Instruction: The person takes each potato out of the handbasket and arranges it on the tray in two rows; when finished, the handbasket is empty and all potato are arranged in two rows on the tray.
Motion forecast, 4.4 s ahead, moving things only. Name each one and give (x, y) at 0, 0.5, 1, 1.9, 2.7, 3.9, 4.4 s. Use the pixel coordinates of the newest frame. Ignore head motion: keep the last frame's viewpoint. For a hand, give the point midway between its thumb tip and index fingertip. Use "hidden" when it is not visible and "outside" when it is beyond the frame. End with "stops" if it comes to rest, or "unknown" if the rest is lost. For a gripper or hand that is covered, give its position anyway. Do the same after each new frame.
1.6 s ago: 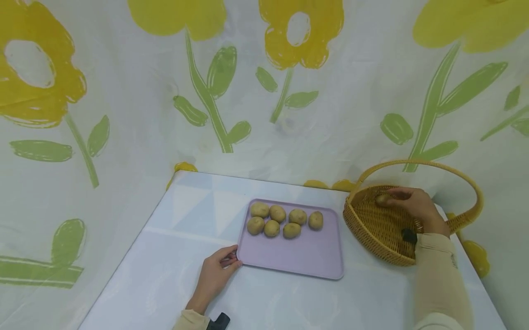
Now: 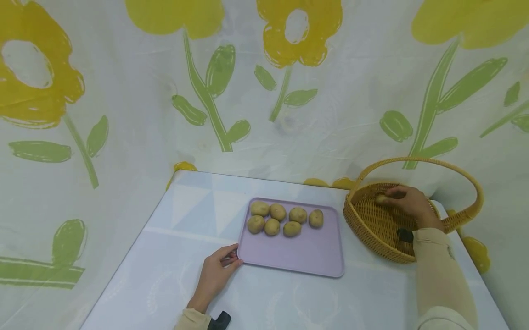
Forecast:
small yellow-brown potato: (382, 199) (381, 200) (381, 199) (377, 194) (365, 200) (325, 224) (314, 229)
right hand: (383, 197) (383, 198) (381, 197) (378, 193) (369, 200) (328, 228) (316, 231)

